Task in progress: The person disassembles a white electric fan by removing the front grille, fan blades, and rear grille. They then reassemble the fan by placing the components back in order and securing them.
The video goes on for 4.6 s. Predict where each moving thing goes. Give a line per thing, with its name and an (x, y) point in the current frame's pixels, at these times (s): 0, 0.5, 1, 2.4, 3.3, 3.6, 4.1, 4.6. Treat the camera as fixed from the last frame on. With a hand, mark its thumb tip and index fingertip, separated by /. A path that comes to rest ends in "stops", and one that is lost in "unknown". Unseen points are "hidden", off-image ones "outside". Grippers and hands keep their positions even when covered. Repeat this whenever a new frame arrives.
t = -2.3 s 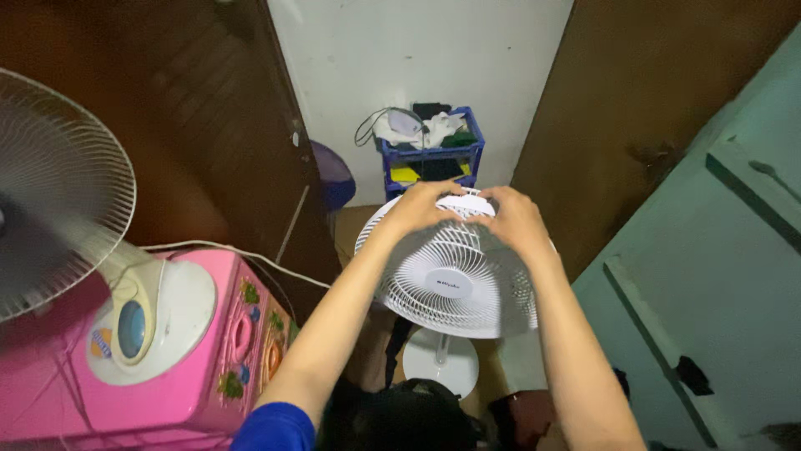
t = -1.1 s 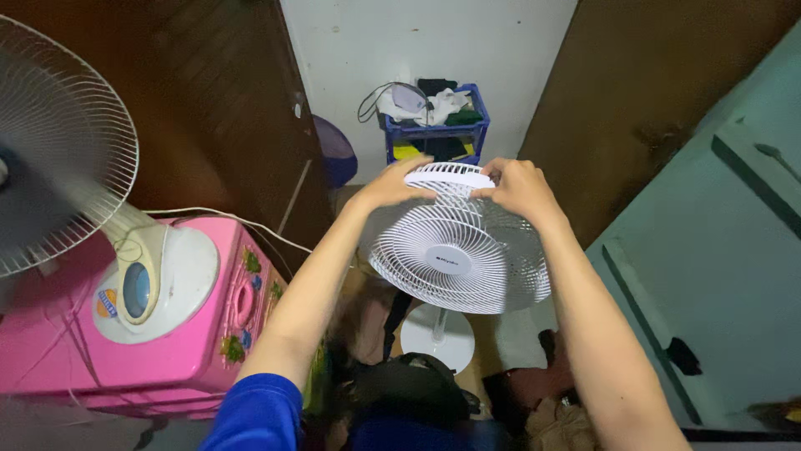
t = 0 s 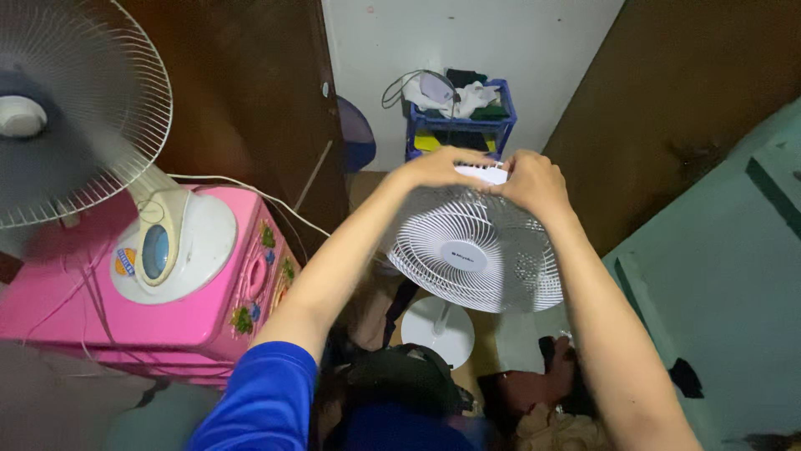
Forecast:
left hand: (477, 186)/(490, 162) (481, 199)/(496, 168) (475, 205)/(498, 167) (477, 181)/(480, 145) (492, 207)/(506, 165) (490, 207)/(509, 164) (487, 207)/(505, 162) (478, 190)/(480, 173)
right hand: (486, 192)/(509, 172) (495, 202)/(512, 180) (496, 204)/(514, 178) (554, 208)/(563, 191) (500, 200)/(522, 176) (502, 201)/(523, 172) (503, 203)/(519, 170) (492, 196)/(514, 160)

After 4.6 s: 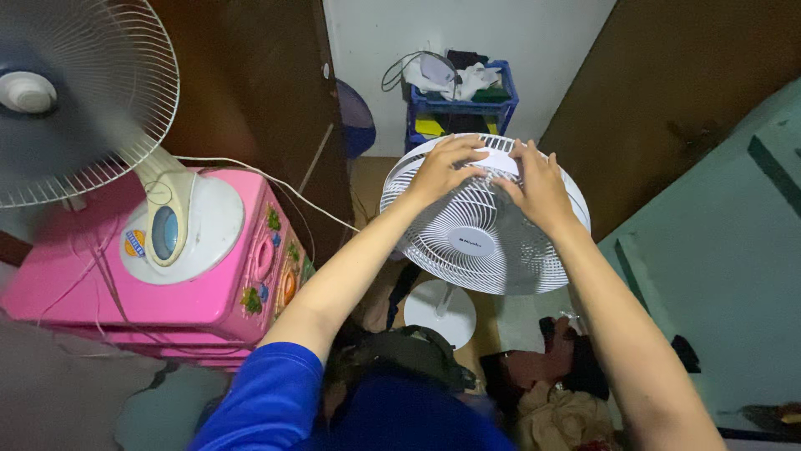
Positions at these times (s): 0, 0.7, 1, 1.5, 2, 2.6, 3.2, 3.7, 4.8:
white front fan grille: (471, 239) (464, 283) (416, 322) (268, 359) outside outside (342, 241) (536, 310) outside
left hand: (482, 176)/(484, 158) (451, 273)/(454, 236) (310, 275)/(315, 265) (55, 394)/(83, 357) outside outside (190, 291)/(192, 256) (417, 290)/(435, 274) (92, 293)/(60, 234)
right hand: (496, 182)/(520, 146) (480, 278)/(499, 248) (467, 309)/(475, 269) (406, 371)/(377, 344) (134, 405)/(90, 401) (181, 390)/(179, 332) (474, 359)/(494, 319) outside (476, 53)/(450, 23)

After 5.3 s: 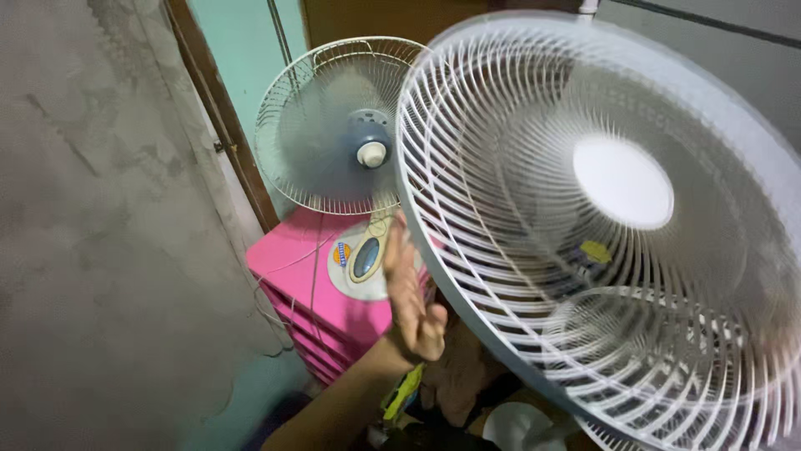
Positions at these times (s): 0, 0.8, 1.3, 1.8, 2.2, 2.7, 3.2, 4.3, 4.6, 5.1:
clear plastic fan blades: (695, 376) (695, 376) (695, 376) (695, 376) (695, 376) (695, 376) (695, 376) (692, 364) (696, 359) (697, 353)
white stand fan with rear grille: (651, 357) (651, 357) (651, 357) (651, 357) (651, 357) (693, 360) (697, 356) (677, 364) stops
left hand: (431, 309)/(394, 236) (425, 303)/(415, 263) (449, 347)/(456, 326) (568, 422)/(576, 425) (571, 393)/(574, 390) (559, 327)/(554, 330) (562, 325)/(556, 327) (600, 334)/(599, 334) stops
right hand: (750, 245)/(711, 211) (542, 6)/(503, 10) (585, 134)/(527, 122) outside outside outside outside (660, 385)/(630, 370) (660, 382)/(647, 378) (655, 367)/(669, 376)

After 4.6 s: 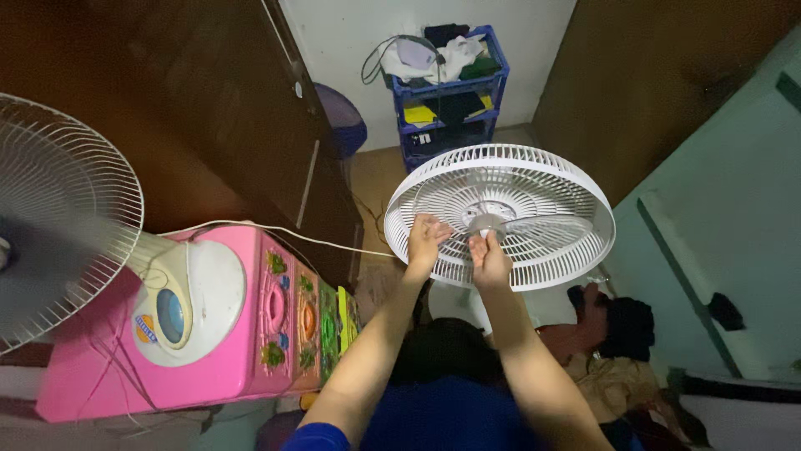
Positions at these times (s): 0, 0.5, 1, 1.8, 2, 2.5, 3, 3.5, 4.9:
left hand: (436, 225)/(436, 221) (436, 222)/(435, 220) (435, 223)/(435, 220) (467, 226)/(464, 215) (478, 220)/(473, 215) stops

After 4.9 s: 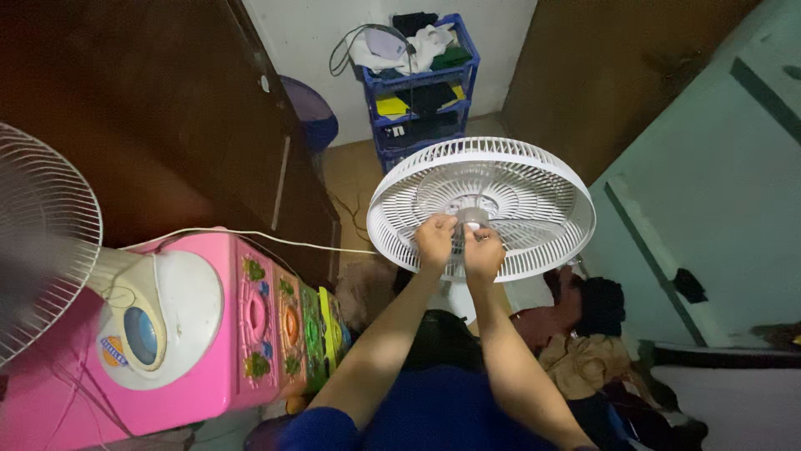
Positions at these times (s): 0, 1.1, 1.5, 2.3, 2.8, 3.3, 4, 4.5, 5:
right hand: (467, 227)/(478, 234) (468, 224)/(476, 233) (477, 218)/(474, 231) (473, 220)/(462, 221) (479, 219)/(460, 224) (478, 224)/(460, 227) stops

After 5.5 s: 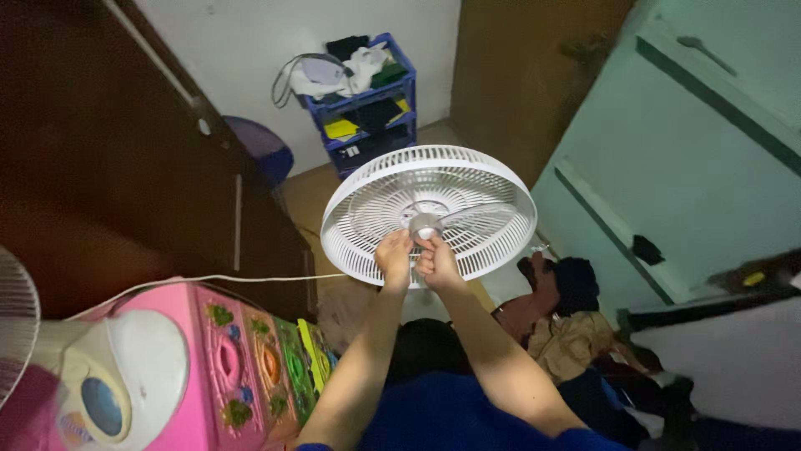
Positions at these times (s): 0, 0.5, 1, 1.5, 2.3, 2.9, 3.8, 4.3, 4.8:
small white blade cap: (427, 233) (424, 232) (426, 229) (419, 245) (203, 425) outside outside stops
clear plastic fan blades: (425, 224) (423, 223) (424, 222) (419, 226) (407, 254) (407, 254) (407, 254) (407, 254) (421, 268)
white stand fan with rear grille: (428, 214) (428, 214) (428, 214) (428, 214) (428, 214) (428, 214) (428, 214) (428, 214) (425, 257)
left hand: (404, 233)/(403, 230) (405, 229)/(405, 228) (405, 226)/(404, 224) (400, 233)/(400, 228) (207, 423)/(198, 413) outside (332, 362)/(328, 350) (401, 229)/(394, 208) (425, 214)/(444, 192)
right hand: (432, 234)/(416, 239) (437, 232)/(416, 238) (436, 230)/(420, 238) (431, 240)/(420, 252) (281, 375)/(293, 364) outside (398, 355)/(395, 349) (439, 283)/(432, 282) (429, 249)/(414, 257)

